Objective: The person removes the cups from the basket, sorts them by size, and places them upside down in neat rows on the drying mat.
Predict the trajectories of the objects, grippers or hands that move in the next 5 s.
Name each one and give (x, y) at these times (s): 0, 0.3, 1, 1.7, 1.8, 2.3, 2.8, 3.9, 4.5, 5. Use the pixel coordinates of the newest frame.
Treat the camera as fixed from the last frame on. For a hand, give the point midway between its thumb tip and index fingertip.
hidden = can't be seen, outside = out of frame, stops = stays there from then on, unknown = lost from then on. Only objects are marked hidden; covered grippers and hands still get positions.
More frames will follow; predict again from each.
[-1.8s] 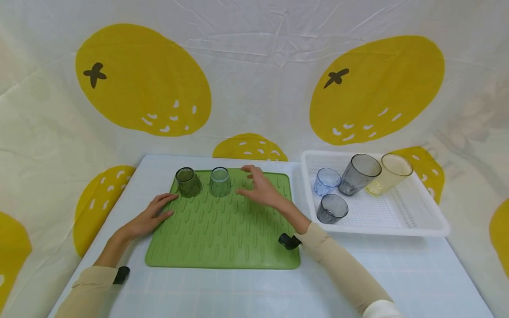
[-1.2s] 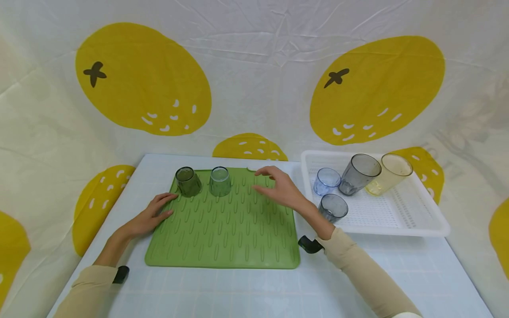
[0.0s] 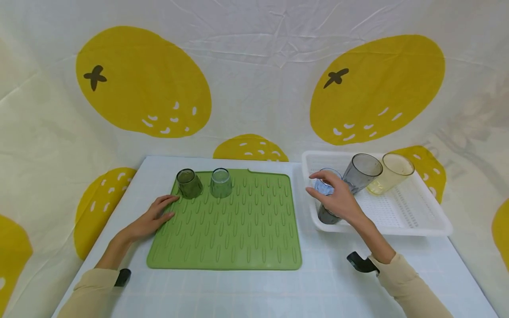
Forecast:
short gray glass cup: (329, 213) (329, 213) (334, 209) (335, 208) (335, 208) (340, 205) (339, 196) (321, 178) (301, 172) (283, 174)
right hand: (310, 186) (322, 192) (332, 207) (331, 215) (331, 214) (334, 207) (332, 198) (313, 177) (293, 172) (276, 173)

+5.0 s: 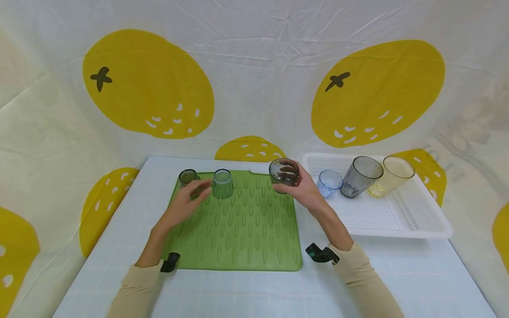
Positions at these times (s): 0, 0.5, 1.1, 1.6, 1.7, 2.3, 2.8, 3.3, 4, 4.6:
short gray glass cup: (284, 175) (265, 181) (249, 187) (247, 190) (248, 190) (251, 189) (253, 186) (252, 184) (254, 179) (253, 178)
left hand: (208, 187) (229, 184) (250, 182) (253, 183) (252, 183) (242, 184) (240, 190) (241, 193) (223, 198) (201, 204)
right hand: (277, 175) (257, 181) (245, 189) (242, 195) (243, 197) (251, 190) (252, 182) (248, 180) (248, 174) (247, 175)

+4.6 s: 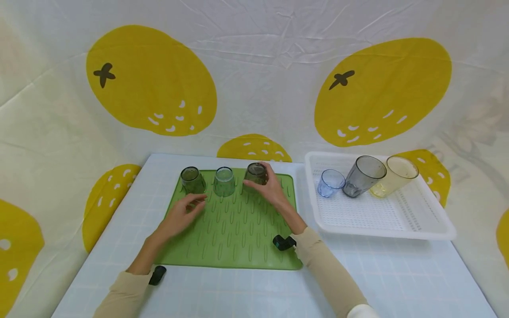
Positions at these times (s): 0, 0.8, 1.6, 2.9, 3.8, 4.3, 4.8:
left hand: (202, 202) (181, 204) stops
right hand: (249, 173) (246, 179) (251, 181) (293, 168) (322, 167) (322, 178) (326, 186)

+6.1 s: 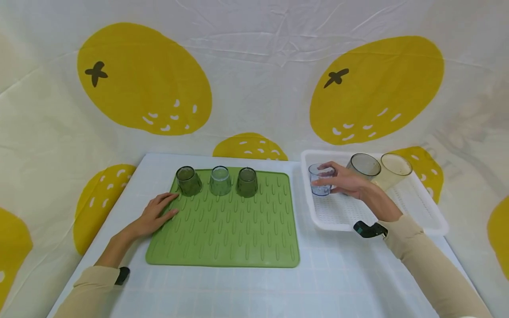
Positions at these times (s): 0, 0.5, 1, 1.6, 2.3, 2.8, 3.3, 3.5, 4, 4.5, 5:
short blue glass cup: (321, 179) (322, 181) (326, 176) (316, 175) (300, 175) (285, 178) (272, 181) (267, 184) (252, 191) (247, 193) (249, 194)
left hand: (173, 204) (173, 205) (174, 204) (175, 202) (184, 193) (200, 189) (218, 185) (225, 184) (243, 184) (253, 188) (249, 187)
right hand: (317, 176) (317, 177) (319, 172) (310, 171) (293, 172) (280, 176) (266, 180) (260, 183) (248, 192) (244, 196) (246, 199)

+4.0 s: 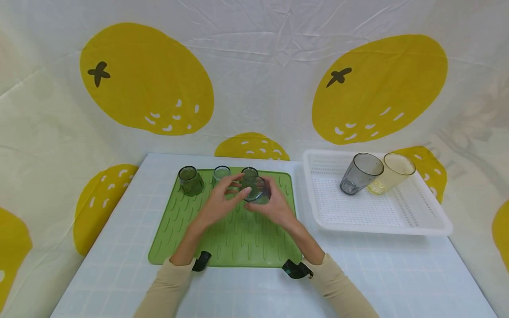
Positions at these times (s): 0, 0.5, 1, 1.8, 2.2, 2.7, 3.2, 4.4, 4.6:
short blue glass cup: (255, 190) (250, 192) (252, 194) (258, 190) (262, 188) (270, 183) stops
left hand: (245, 184) (255, 188) (251, 186) (245, 195) (245, 199) (236, 200) (222, 200) (181, 204) (179, 203)
right hand: (250, 192) (246, 196) (248, 198) (256, 188) (256, 184) (264, 179) (272, 176) stops

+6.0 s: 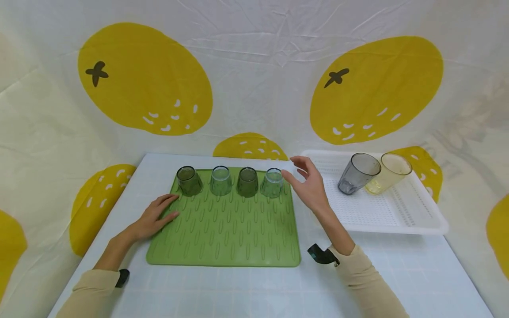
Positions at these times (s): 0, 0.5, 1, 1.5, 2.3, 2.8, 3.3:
tall gray glass cup: (359, 173) (359, 173) (359, 173) (355, 173) (343, 179) (336, 181) (332, 183)
right hand: (287, 166) (315, 158) (342, 153) (353, 161) (347, 172) (341, 179) (336, 179)

